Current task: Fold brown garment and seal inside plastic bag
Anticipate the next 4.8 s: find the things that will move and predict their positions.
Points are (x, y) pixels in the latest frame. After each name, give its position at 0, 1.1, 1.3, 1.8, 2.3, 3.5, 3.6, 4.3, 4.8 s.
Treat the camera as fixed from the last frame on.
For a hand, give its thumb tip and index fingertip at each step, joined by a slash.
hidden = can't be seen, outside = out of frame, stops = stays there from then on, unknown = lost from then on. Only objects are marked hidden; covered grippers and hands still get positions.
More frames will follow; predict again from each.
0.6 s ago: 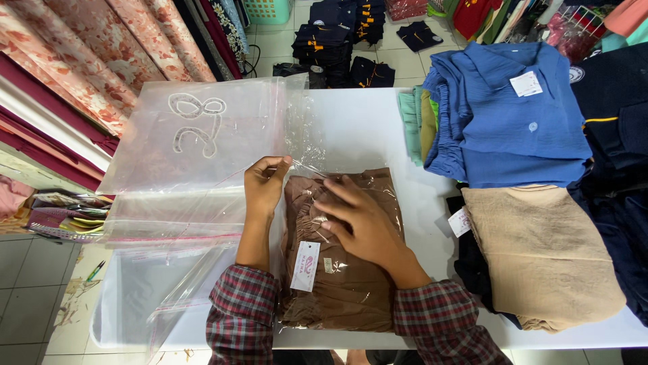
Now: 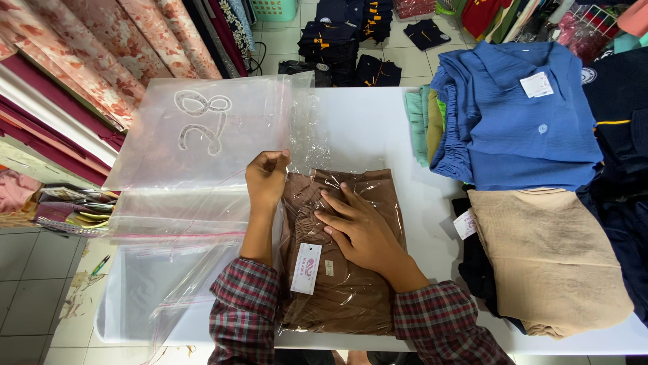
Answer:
left hand: (288, 156)/(288, 160) (277, 159)/(277, 163) (276, 160)/(278, 165) (273, 170)/(274, 175) (275, 187)/(275, 193) stops
right hand: (328, 233)/(315, 220) (397, 158)/(396, 157) (398, 159)/(396, 159) (398, 167)/(395, 168) (401, 181)/(397, 181) (396, 160)/(394, 157) (395, 162)/(396, 153) (398, 168)/(397, 170) (402, 196)/(398, 197)

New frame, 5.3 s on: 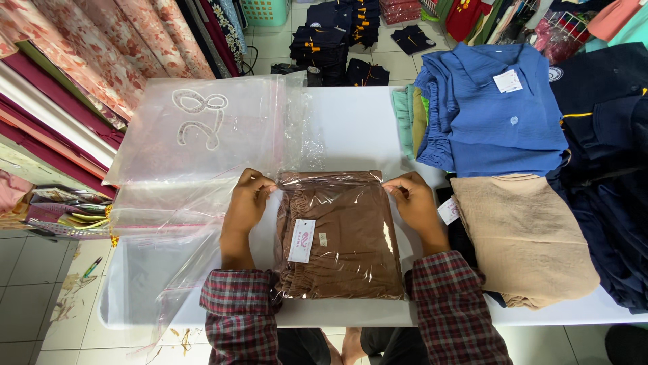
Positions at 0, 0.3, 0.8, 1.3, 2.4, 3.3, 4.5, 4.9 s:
left hand: (275, 189)/(276, 191) (267, 197)/(264, 199) (331, 217)/(327, 189) (333, 221)/(327, 192) (315, 238)/(272, 226) (282, 237)/(291, 232) (339, 251)/(326, 212) (309, 237)/(276, 229)
right hand: (389, 189)/(386, 188) (390, 192)/(387, 185) (349, 213)/(340, 189) (343, 218)/(339, 195) (369, 231)/(393, 214) (391, 235)/(393, 234) (347, 243)/(342, 216) (378, 233)/(404, 216)

